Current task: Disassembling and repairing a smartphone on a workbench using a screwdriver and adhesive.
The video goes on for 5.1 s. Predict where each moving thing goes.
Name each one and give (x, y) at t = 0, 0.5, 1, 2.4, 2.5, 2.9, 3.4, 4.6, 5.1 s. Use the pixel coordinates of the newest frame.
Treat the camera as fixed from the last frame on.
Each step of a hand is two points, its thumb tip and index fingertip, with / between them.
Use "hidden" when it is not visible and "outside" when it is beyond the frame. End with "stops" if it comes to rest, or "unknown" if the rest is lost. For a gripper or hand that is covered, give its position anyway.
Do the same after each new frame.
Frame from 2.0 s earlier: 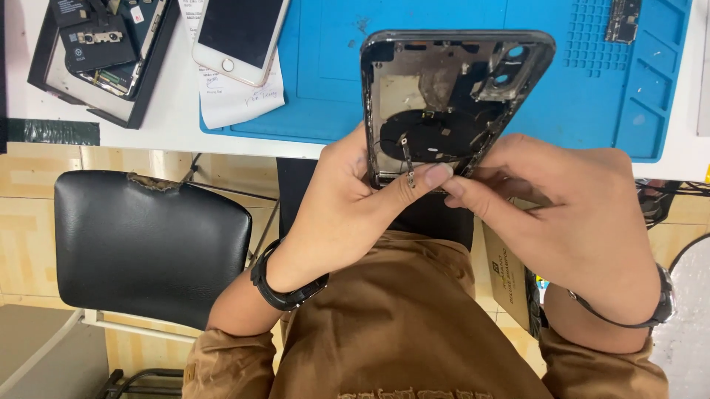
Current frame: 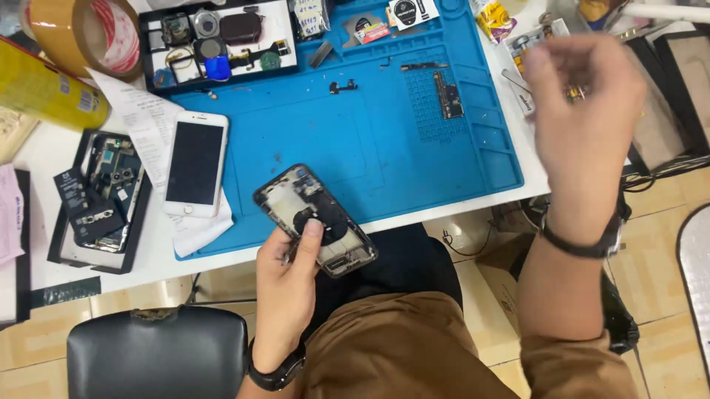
black phone housing: (315, 219) (334, 220) (328, 209) (314, 212) (314, 210) (317, 220) (332, 253) stops
round black wireless charging coil: (317, 217) (335, 224) (329, 212) (315, 214) (315, 210) (316, 220) (335, 256) stops
squeeze bottle with yellow label: hidden hidden (519, 116) (449, 242) (490, 190) (442, 155) stops
left hand: (313, 224)/(326, 215) (350, 251)/(343, 233) (351, 239)/(346, 212) (343, 233)/(339, 223) (343, 233)/(337, 211) (344, 238)/(343, 220) (352, 273)/(348, 260) (338, 267)/(339, 252) (342, 264)/(344, 252)

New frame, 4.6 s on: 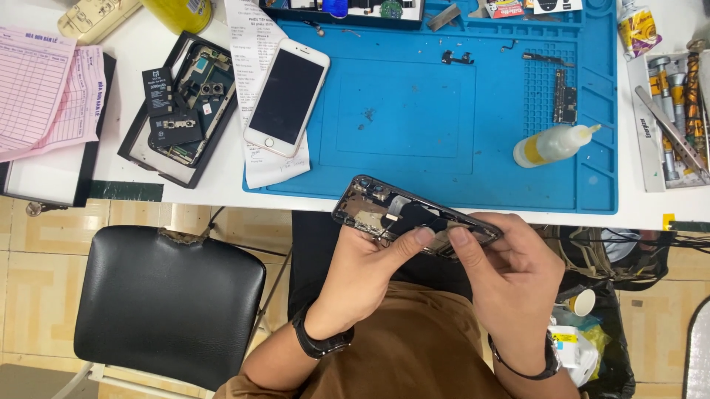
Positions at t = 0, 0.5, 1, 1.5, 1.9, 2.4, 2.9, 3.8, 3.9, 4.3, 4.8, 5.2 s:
black phone housing: (415, 219) (415, 216) (425, 219) (422, 221) (418, 217) (417, 232) (416, 271) (412, 283) (412, 283) (409, 243) (413, 161) (402, 166)
round black wireless charging coil: (416, 222) (417, 219) (425, 224) (415, 234) (414, 232) (407, 245) (415, 282) (411, 302) (411, 302) (402, 268) (411, 171) (396, 174)
left hand: (431, 228)/(429, 215) (432, 227)/(431, 216) (438, 235)/(436, 221) (434, 236)/(435, 227) (432, 231)/(431, 227) (431, 246)/(425, 250) (410, 259)/(417, 267) (398, 275)/(414, 284) (402, 276)/(415, 282) (409, 242)/(412, 259) (389, 238)/(347, 175) (384, 184)/(368, 153)
right hand: (458, 229)/(468, 214) (457, 229)/(467, 214) (467, 231)/(476, 218) (467, 233)/(480, 220) (463, 231)/(472, 218) (452, 246)/(457, 235) (462, 279)/(452, 257) (460, 283)/(451, 271) (457, 282)/(451, 270) (451, 248)/(445, 240) (447, 162)/(459, 159) (435, 164)/(443, 161)

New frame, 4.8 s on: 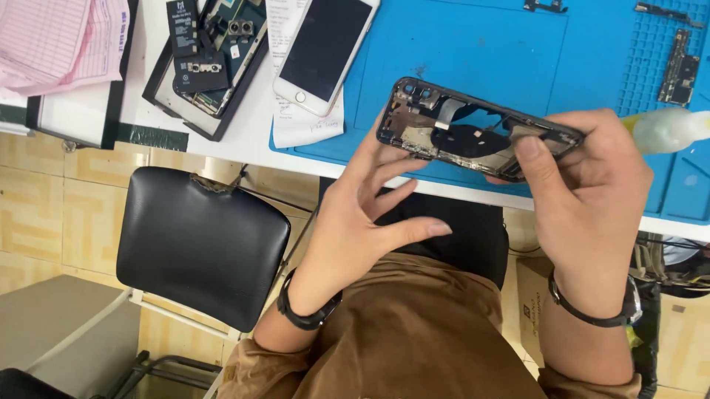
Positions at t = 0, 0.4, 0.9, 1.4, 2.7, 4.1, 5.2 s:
black phone housing: (477, 131) (461, 135) (464, 132) (459, 135) (457, 135) stops
round black wireless charging coil: (470, 142) (451, 144) (461, 156) (461, 165) (461, 170) (457, 174) (454, 178)
left hand: (434, 222)/(392, 140) (435, 154)/(423, 116) (449, 162)/(448, 165) (450, 171)/(447, 185) (444, 172)/(447, 189) (441, 179)/(441, 193) (433, 179)/(436, 193)
right hand: (520, 135)/(536, 133) (501, 136)/(512, 133) (504, 134)/(511, 132) (507, 133)/(513, 129) (510, 133)/(507, 133) (513, 134)/(509, 141) (509, 136)/(506, 140)

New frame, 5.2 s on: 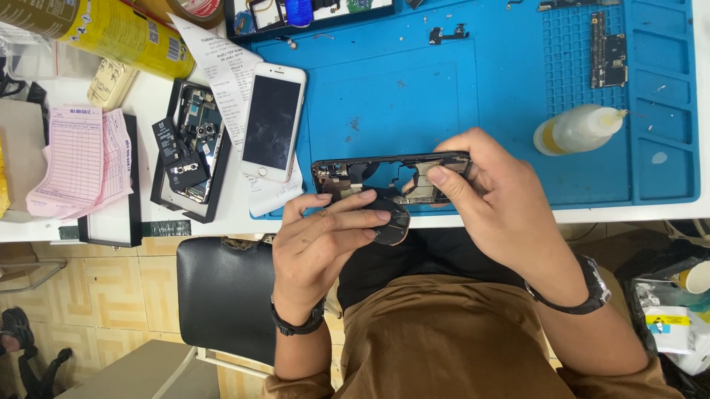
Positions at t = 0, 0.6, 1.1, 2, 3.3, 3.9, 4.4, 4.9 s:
black phone housing: (392, 180) (392, 181) (396, 173) (413, 161) stops
round black wireless charging coil: (385, 222) (384, 224) (376, 246) (357, 315) (392, 263) (373, 272) (387, 272) (373, 253)
squeeze bottle with yellow label: (577, 130) (577, 130) (577, 130) (577, 130) (645, 137) (601, 127) (601, 136) (601, 136)
left hand: (368, 226)/(370, 239) (365, 229)/(368, 242) (354, 255)/(353, 261) (335, 318)/(352, 344) (397, 282)/(403, 283) (376, 294)/(387, 283) (388, 295)/(394, 285) (380, 275)/(380, 262)
right hand: (432, 169)/(438, 170) (433, 171)/(437, 169) (433, 165)/(437, 163) (409, 289)/(397, 253) (617, 204)/(663, 161) (633, 126)/(581, 150) (424, 302)/(429, 297) (394, 255)/(384, 251)

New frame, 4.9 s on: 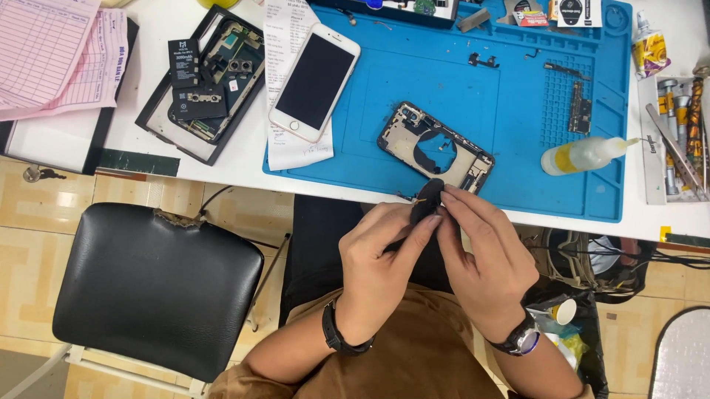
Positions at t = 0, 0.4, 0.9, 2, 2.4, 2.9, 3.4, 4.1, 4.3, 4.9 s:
round black wireless charging coil: (427, 203) (413, 192) (408, 190) (634, 361) outside outside outside outside outside outside
left hand: (431, 223)/(430, 213) (418, 209)/(419, 204) (410, 207)/(414, 206) (631, 372)/(627, 372) outside outside outside outside stops
right hand: (447, 207)/(445, 199) (433, 195)/(433, 186) (468, 191)/(467, 183) (527, 317)/(535, 316) (547, 349)/(547, 345) outside outside outside outside outside

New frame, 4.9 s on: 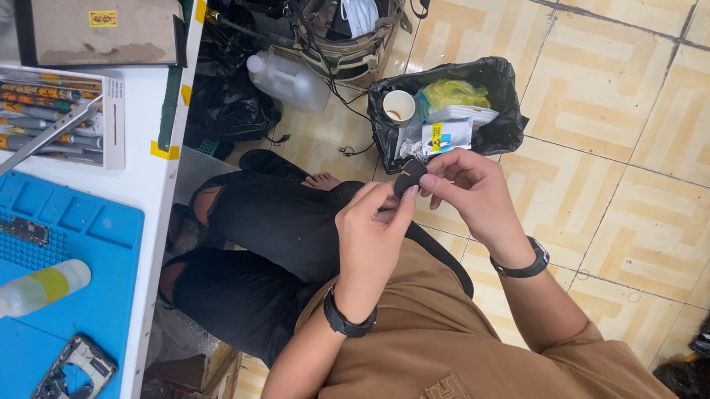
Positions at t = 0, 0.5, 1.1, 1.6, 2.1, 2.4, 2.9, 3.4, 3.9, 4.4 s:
right hand: (422, 179)/(425, 172) (425, 174)/(423, 172) (468, 143)/(469, 134) (439, 168)/(439, 164) (422, 174)/(424, 168) (434, 166)/(438, 163) (446, 158)/(449, 144) (412, 178)/(421, 163) (437, 154)/(442, 147) (421, 175)/(424, 164)

